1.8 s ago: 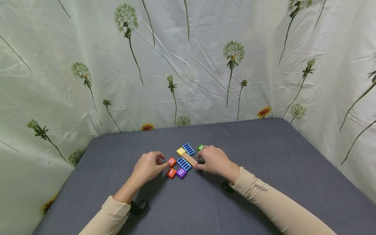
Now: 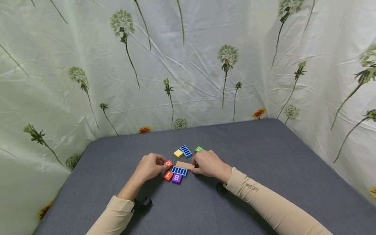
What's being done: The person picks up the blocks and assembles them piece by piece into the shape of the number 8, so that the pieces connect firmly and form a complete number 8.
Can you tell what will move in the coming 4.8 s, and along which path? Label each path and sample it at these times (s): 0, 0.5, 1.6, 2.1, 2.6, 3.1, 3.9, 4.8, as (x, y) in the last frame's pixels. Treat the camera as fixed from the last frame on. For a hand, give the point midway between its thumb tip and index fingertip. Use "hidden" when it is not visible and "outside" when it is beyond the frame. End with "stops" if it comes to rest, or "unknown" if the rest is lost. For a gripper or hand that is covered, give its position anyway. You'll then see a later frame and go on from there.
long plain wooden block: (185, 166) (185, 172) (187, 172) (189, 171) (192, 171) stops
red tile marked 0: (168, 164) (168, 165) (167, 164) (168, 164) (168, 164) (168, 165) (176, 165) (180, 165)
blue striped rectangular block: (180, 171) (181, 179) stops
purple tile marked 8: (177, 179) (177, 188) stops
left hand: (165, 167) (164, 167) (165, 167) (164, 168) (164, 169) (163, 170) (172, 169) (176, 170)
right hand: (191, 171) (192, 175) (194, 175) (196, 174) (199, 174) stops

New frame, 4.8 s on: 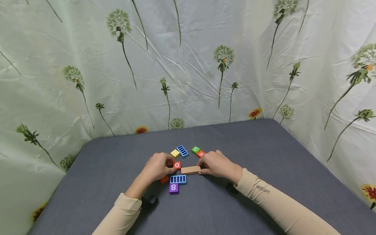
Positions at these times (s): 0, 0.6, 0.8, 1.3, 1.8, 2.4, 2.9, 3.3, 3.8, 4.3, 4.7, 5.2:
red tile marked R: (201, 154) (201, 154) (201, 154) (201, 154) (200, 153) (201, 154) (203, 156) (202, 156) (199, 156) (196, 160) (201, 161) (202, 161)
green tile marked C: hidden hidden hidden (205, 161) (205, 161) (205, 161) (205, 161) (205, 161) (205, 161) (207, 165) (211, 166) (213, 168)
right hand: (198, 173) (197, 172) (198, 170) (202, 154) (201, 154) (201, 156) (202, 157) (202, 157) (199, 157) (197, 161) (201, 163) (202, 164)

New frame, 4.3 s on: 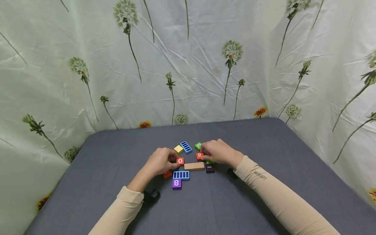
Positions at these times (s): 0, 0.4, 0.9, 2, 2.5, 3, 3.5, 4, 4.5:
blue striped rectangular block: (182, 175) (182, 175) (182, 175) (182, 175) (182, 175) (182, 175) (183, 176) (184, 182) (181, 191)
purple tile marked 8: (177, 184) (177, 184) (177, 184) (177, 184) (177, 184) (177, 184) (177, 185) (176, 189) (171, 196)
left hand: (177, 165) (177, 165) (176, 165) (177, 165) (177, 165) (177, 165) (178, 176) (179, 181) (176, 188)
right hand: (200, 157) (204, 159) (205, 160) (206, 161) (205, 161) (202, 164) (199, 165) stops

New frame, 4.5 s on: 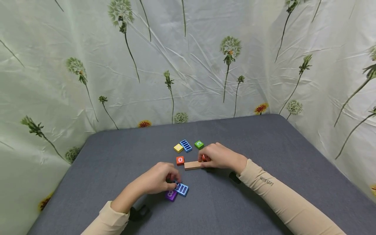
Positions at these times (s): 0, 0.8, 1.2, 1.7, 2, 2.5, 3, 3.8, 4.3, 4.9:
red tile marked 1: hidden (167, 172) (168, 172) (173, 175) (174, 174) (174, 173) (175, 172) (181, 174) stops
left hand: (175, 187) (164, 174) (163, 176) (169, 178) (172, 177) (172, 178) (170, 178) (176, 179) stops

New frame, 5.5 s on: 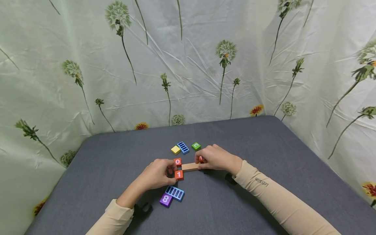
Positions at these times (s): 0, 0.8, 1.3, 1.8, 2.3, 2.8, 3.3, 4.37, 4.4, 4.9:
right hand: (196, 168) (201, 160) (202, 160) (202, 160) (203, 160) (206, 166) (210, 169) (209, 173) stops

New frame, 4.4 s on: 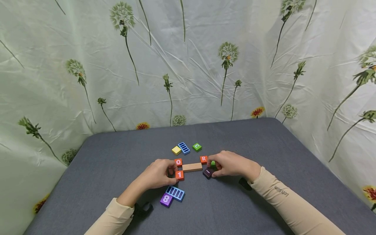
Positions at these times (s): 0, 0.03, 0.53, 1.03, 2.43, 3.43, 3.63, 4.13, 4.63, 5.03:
blue striped rectangular block: (176, 193) (176, 193) (176, 193) (176, 193) (176, 193) (176, 193) (177, 193) (186, 202) (194, 213) (197, 215)
left hand: (174, 179) (174, 179) (174, 179) (174, 179) (174, 179) (169, 189) (169, 195) (180, 202) (190, 213) (188, 203)

